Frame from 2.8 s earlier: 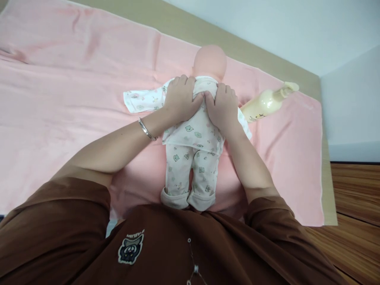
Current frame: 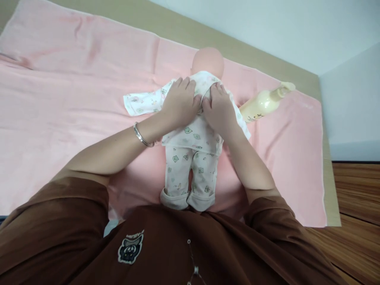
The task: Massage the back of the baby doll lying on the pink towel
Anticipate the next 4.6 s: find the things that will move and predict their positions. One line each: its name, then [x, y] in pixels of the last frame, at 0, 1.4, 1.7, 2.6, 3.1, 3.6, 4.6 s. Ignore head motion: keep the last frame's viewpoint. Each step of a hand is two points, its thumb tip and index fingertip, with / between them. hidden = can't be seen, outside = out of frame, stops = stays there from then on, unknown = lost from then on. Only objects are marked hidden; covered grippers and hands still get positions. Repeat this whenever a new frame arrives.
left hand: [199, 94]/[198, 85] [197, 91]/[193, 89] [197, 90]/[192, 89] [196, 88]/[190, 88] [196, 85]/[191, 86] [197, 82]/[191, 84] [198, 89]/[195, 83]
right hand: [206, 98]/[207, 89] [204, 92]/[213, 93] [204, 94]/[212, 95] [208, 93]/[206, 70] [197, 102]/[197, 82] [197, 103]/[193, 84] [225, 86]/[210, 77]

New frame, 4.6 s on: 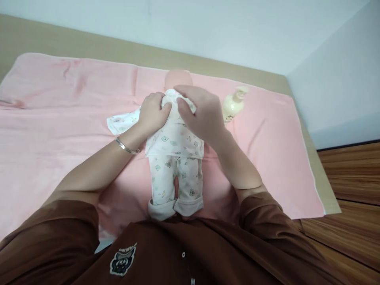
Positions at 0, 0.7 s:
left hand: [172, 103]/[171, 98] [217, 61]/[241, 68]

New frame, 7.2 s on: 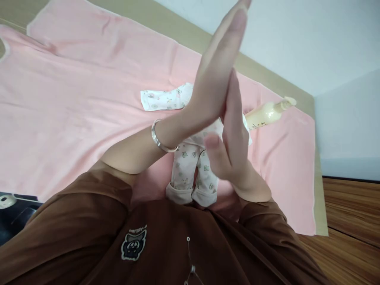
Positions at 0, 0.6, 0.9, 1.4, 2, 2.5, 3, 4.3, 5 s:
baby doll in white patterned pajamas: [199, 138] [203, 130] stops
left hand: [207, 75]/outside [211, 84]/[215, 79] [210, 93]/[209, 88] [205, 92]/[209, 89] [205, 89]/[209, 89] [204, 95]/[209, 90] [212, 102]/[213, 95] [211, 93]/[210, 92] [209, 94]/[213, 95]

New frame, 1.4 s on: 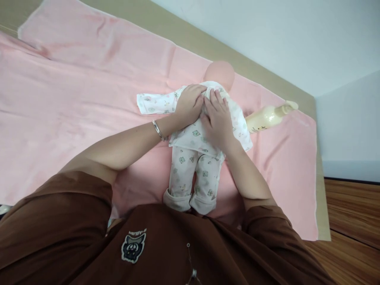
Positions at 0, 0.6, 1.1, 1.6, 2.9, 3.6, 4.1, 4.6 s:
left hand: [203, 95]/[208, 91] [203, 92]/[207, 92] [202, 98]/[208, 93] [211, 106]/[212, 98] [209, 96]/[209, 94] [207, 97]/[211, 98] [211, 97]/[209, 92] [213, 96]/[206, 94]
right hand: [204, 114]/[203, 97] [204, 116]/[203, 97] [206, 115]/[213, 97] [219, 100]/[227, 89] [210, 114]/[214, 98] [211, 113]/[219, 96] [219, 99]/[223, 100] [218, 99]/[223, 102]

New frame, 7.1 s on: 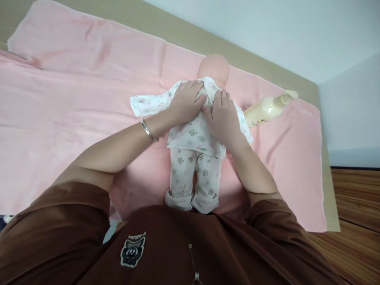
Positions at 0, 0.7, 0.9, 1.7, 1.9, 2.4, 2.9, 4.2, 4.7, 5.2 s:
left hand: [204, 94]/[207, 88] [206, 95]/[204, 86] [206, 93]/[203, 86] [206, 94]/[198, 94] [207, 93]/[198, 93] [208, 106]/[210, 99] [205, 103]/[208, 90] unknown
right hand: [205, 105]/[216, 92] [203, 113]/[210, 96] [210, 104]/[216, 95] [209, 100]/[218, 98] [208, 99]/[218, 98] [211, 99]/[217, 94] [217, 96]/[216, 93] [207, 113]/[215, 96] [215, 98]/[218, 96] [213, 97]/[215, 99]

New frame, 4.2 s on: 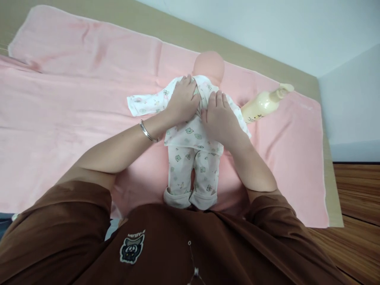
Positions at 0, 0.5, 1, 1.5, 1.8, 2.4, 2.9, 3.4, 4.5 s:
right hand: [203, 110]/[211, 92] [211, 95]/[214, 93] [209, 93]/[211, 96] [209, 94]/[215, 91] [208, 93]/[215, 93] [207, 95]/[213, 94] [205, 101]/[209, 86] [206, 102]/[214, 87] [207, 97]/[212, 94]

